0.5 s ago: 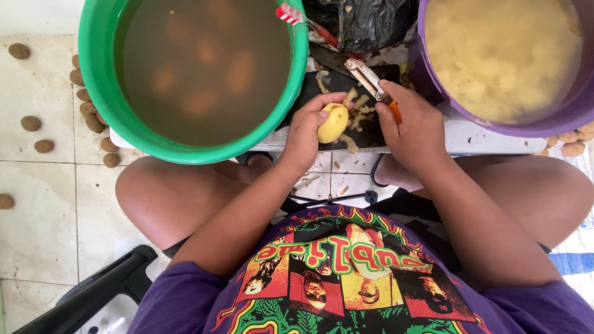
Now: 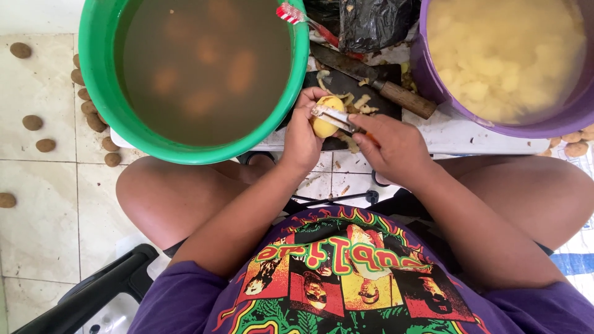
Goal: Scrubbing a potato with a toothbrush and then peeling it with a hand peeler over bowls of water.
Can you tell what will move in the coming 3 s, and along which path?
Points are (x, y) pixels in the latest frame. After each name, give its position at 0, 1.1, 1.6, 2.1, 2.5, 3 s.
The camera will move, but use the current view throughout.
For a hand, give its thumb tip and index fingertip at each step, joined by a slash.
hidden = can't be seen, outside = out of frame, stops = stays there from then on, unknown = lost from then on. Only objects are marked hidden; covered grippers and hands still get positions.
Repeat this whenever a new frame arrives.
metal peeler with orange handle: (345, 124) (367, 94) (340, 129) (357, 102) (374, 94) (370, 108)
left hand: (314, 106)/(325, 95) (311, 106)/(323, 103) (310, 101)/(320, 99) (309, 105)/(320, 103) (328, 111)/(325, 100) (343, 111)/(332, 95)
right hand: (354, 133)/(352, 118) (375, 112)/(376, 94) (355, 139)/(350, 127) (369, 118)/(365, 103) (379, 109)/(387, 90) (371, 117)/(378, 101)

